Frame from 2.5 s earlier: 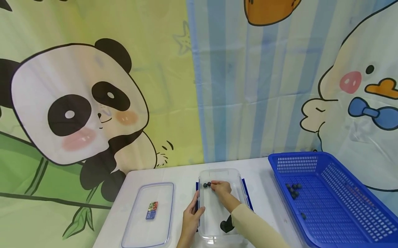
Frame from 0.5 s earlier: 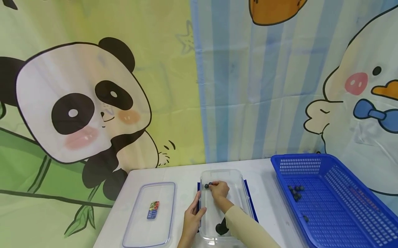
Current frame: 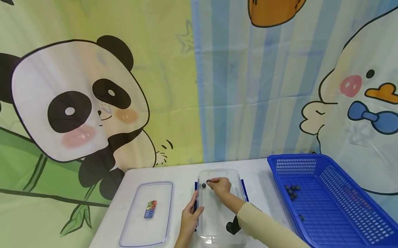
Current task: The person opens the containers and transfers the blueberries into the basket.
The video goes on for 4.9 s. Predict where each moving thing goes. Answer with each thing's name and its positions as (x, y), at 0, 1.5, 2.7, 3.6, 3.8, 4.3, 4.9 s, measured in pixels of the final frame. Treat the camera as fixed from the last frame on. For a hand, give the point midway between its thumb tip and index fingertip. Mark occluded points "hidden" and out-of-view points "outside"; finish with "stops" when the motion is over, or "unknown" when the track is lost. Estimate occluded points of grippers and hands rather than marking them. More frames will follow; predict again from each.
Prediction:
blueberry: (208, 181) (301, 187) (301, 201) stops
right hand: (208, 183) (303, 189) (292, 177) (203, 179) (203, 181) (203, 183) (203, 185)

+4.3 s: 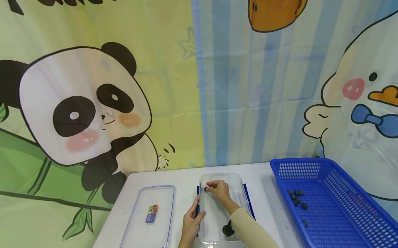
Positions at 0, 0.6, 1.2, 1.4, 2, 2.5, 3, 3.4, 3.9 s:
blueberry: (206, 189) (206, 189) (206, 190) (206, 189) (206, 186) (218, 173) (255, 168) (291, 174) (305, 189)
right hand: (205, 187) (205, 189) (204, 190) (204, 190) (205, 187) (217, 174) (255, 169) (292, 174) (307, 190)

